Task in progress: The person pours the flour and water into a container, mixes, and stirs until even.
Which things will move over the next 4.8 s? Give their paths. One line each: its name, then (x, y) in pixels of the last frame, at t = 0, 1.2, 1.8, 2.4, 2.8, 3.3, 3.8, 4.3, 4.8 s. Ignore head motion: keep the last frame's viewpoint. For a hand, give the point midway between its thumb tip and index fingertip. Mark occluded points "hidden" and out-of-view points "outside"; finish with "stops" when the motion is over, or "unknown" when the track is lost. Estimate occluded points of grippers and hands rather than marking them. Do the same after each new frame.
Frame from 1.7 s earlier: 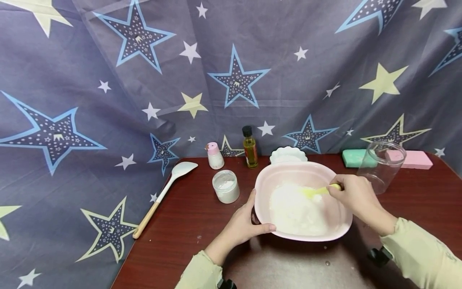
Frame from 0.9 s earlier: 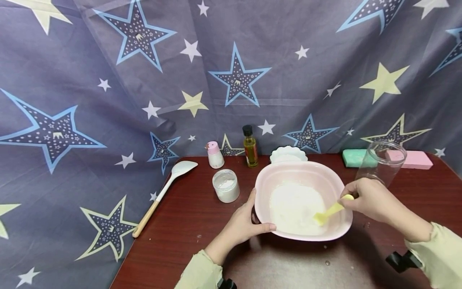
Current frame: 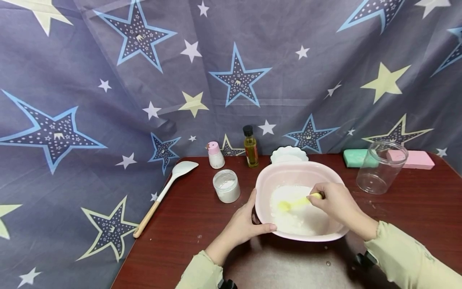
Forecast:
yellow plastic spoon: (299, 202) (334, 199) (335, 212) (314, 214) (300, 210) (299, 195) (318, 189) (332, 198) (335, 211)
right hand: (306, 198) (337, 194) (335, 205) (317, 207) (307, 204) (306, 192) (321, 187) (336, 195) (337, 205)

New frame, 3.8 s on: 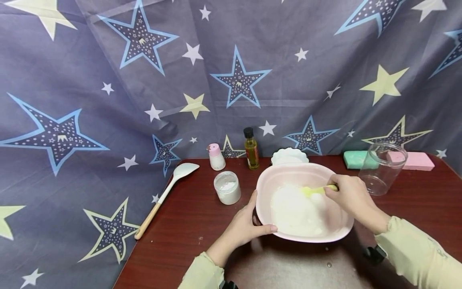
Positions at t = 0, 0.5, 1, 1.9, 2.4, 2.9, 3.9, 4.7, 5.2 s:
yellow plastic spoon: (318, 190) (333, 200) (336, 213) (298, 211) (298, 195) (318, 190) (338, 207) (322, 213) (304, 211)
right hand: (322, 189) (337, 196) (338, 207) (304, 206) (305, 194) (323, 189) (341, 203) (327, 208) (309, 206)

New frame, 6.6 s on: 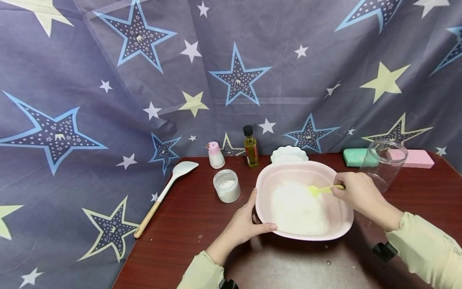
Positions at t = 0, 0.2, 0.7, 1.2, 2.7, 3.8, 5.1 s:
yellow plastic spoon: (325, 189) (331, 193) (337, 206) (329, 216) (314, 190) (337, 212) (302, 198)
right hand: (330, 189) (337, 191) (341, 201) (333, 210) (319, 190) (342, 207) (309, 196)

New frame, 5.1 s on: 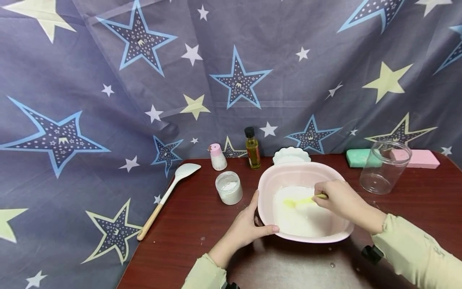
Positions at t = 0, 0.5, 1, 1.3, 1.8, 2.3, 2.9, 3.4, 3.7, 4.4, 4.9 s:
yellow plastic spoon: (304, 201) (320, 189) (337, 198) (340, 207) (333, 221) (307, 217) (317, 200) (332, 196) (338, 203) (312, 218) (296, 202)
right hand: (311, 198) (325, 191) (342, 196) (346, 201) (337, 215) (315, 212) (324, 198) (338, 194) (343, 199) (319, 214) (304, 201)

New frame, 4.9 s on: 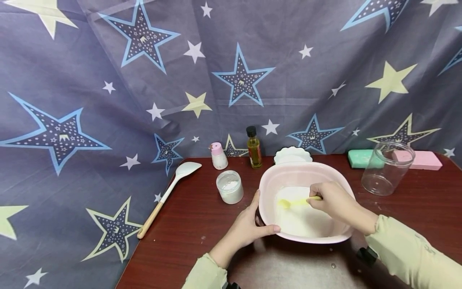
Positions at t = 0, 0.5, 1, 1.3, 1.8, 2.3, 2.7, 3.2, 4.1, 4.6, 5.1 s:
yellow plastic spoon: (299, 202) (316, 191) (336, 198) (342, 207) (337, 219) (311, 218) (300, 205) (308, 190) (341, 211) (319, 221) (298, 207)
right hand: (307, 201) (323, 191) (342, 195) (347, 202) (342, 213) (319, 214) (307, 202) (317, 191) (346, 208) (326, 217) (306, 203)

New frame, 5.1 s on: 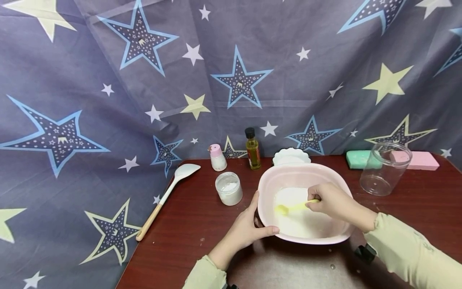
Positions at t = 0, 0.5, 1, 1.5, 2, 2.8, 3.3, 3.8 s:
yellow plastic spoon: (297, 208) (311, 192) (334, 202) (338, 222) (308, 222) (306, 195) (329, 194) (335, 191)
right hand: (304, 204) (318, 193) (341, 201) (344, 217) (318, 218) (313, 196) (336, 194) (340, 194)

